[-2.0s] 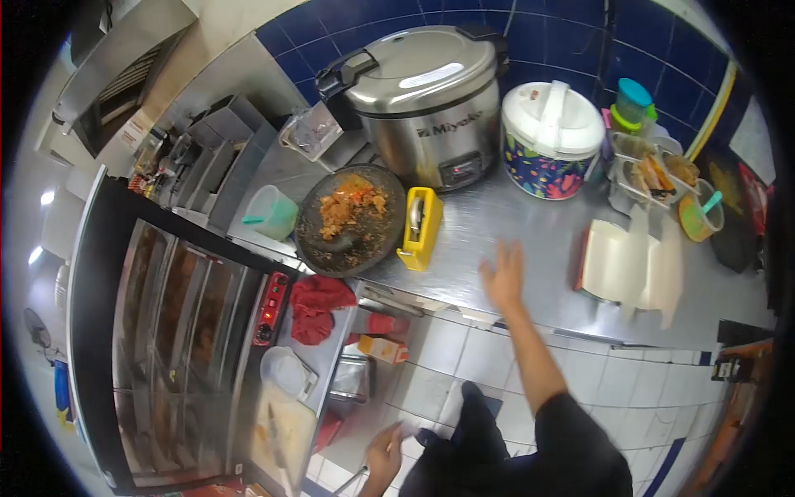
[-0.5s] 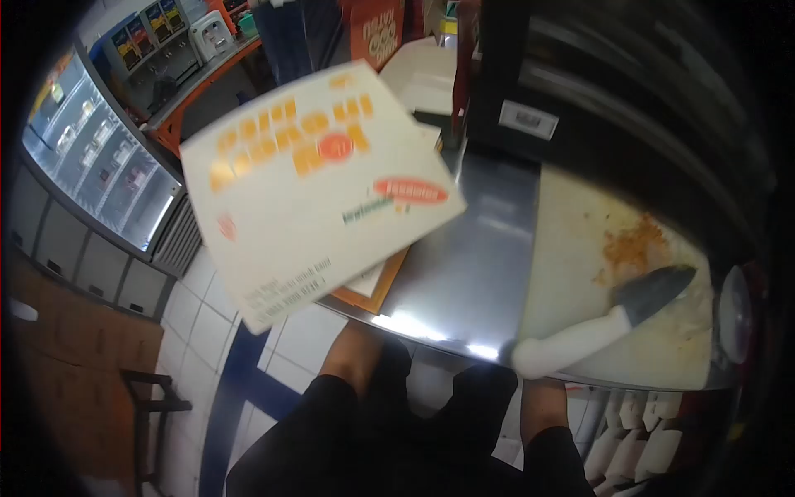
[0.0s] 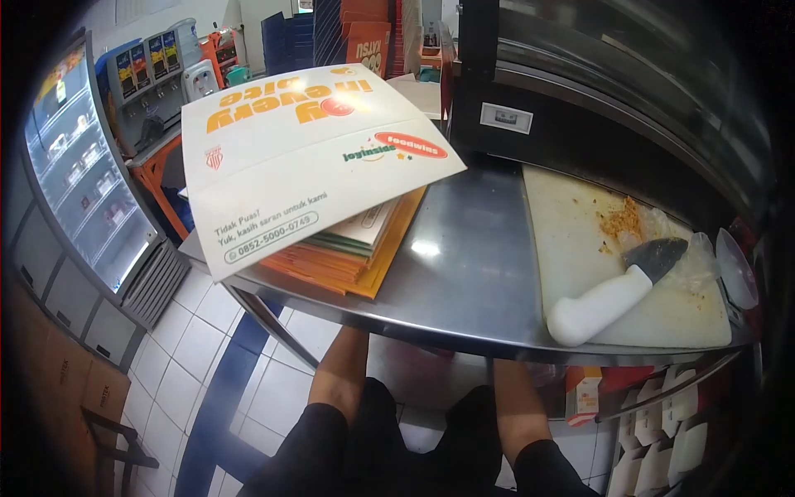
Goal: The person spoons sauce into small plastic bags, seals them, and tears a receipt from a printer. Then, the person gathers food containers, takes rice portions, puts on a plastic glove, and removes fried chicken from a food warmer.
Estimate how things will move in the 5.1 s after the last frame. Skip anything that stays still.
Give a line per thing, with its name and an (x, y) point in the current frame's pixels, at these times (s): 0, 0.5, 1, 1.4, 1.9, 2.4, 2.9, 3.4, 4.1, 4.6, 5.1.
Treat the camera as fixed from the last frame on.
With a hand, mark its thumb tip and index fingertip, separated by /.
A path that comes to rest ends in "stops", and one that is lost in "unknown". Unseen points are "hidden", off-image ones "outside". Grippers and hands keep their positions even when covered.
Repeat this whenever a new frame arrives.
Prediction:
red cooler box: (429, 360) (429, 358) (418, 360) (374, 349) (322, 332) stops
wrapped white rice portion: hidden hidden hidden hidden hidden (376, 277) (336, 399) (360, 385) (382, 419) (454, 483) hidden
wrapped white rice portion: hidden hidden hidden hidden hidden hidden hidden hidden (409, 416) (498, 489) hidden
paper receipt: hidden hidden hidden hidden (320, 417) (333, 401) (330, 434) (356, 421) (380, 450) outside hidden
left hand: (378, 281)/(370, 275) (372, 310)/(365, 306) (389, 273)/(382, 269) (364, 302)/(366, 296) (309, 389)/(318, 394) (333, 355)/(336, 346) (327, 391)/(343, 391) (344, 379)/(360, 379) (355, 408)/(387, 398) (373, 384)/(407, 389) unknown
right hand: (487, 316)/(497, 314) (494, 341)/(492, 336) (488, 349)/(497, 330) (532, 346)/(549, 331) (405, 300)/(409, 283) (369, 283)/(371, 257) (395, 272)/(393, 251) (393, 282)/(399, 264) (566, 377)/(595, 377) (434, 353)/(455, 336) unknown

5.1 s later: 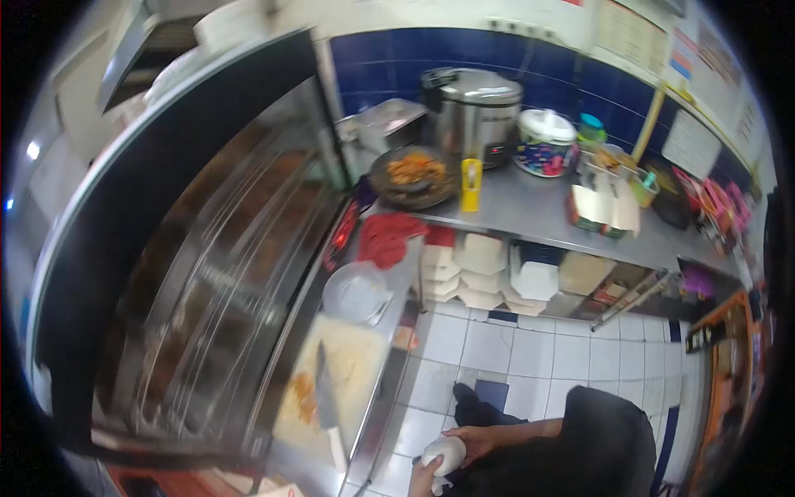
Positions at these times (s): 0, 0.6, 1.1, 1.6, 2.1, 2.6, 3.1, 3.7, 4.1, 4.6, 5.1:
wrapped white rice portion: (442, 456) (512, 267) (584, 198) (618, 189) hidden hidden hidden hidden hidden hidden hidden
wrapped white rice portion: (453, 447) (595, 183) (600, 170) hidden hidden hidden hidden hidden hidden hidden hidden
paper receipt: (440, 485) (523, 288) (579, 208) (559, 259) (509, 243) hidden hidden hidden hidden hidden hidden
left hand: (413, 454)/(431, 444) (502, 256)/(504, 263) (586, 195)/(579, 195) (566, 244)/(548, 250) (500, 234)/(488, 232) (345, 417)/(327, 421) (335, 434)/(325, 436) (343, 321)/(339, 324) (382, 322)/(372, 325) (389, 299)/(380, 300) (403, 264)/(391, 259)
right hand: (444, 434)/(435, 455) (590, 186)/(596, 183) (600, 194)/(590, 196) (614, 190)/(619, 187) (581, 132)/(581, 130) (334, 353)/(326, 350) (340, 330)/(328, 329) (348, 310)/(346, 306) (329, 305)/(323, 322) (353, 262)/(333, 281) (359, 208)/(346, 233)

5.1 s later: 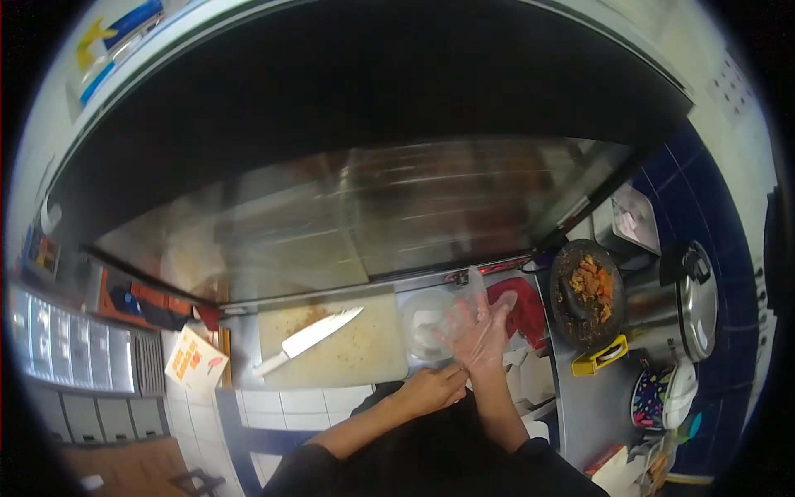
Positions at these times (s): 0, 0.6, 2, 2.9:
sliding glass warmer door: (472, 205) (471, 198) (255, 242) (255, 242)
left hand: (463, 389)/(465, 375) (479, 385)/(479, 371) (426, 291)/(431, 291) (436, 306)/(442, 303)
right hand: (508, 304)/(476, 294) (572, 215)/(580, 211) (539, 259)/(541, 269) (499, 280)/(496, 255)

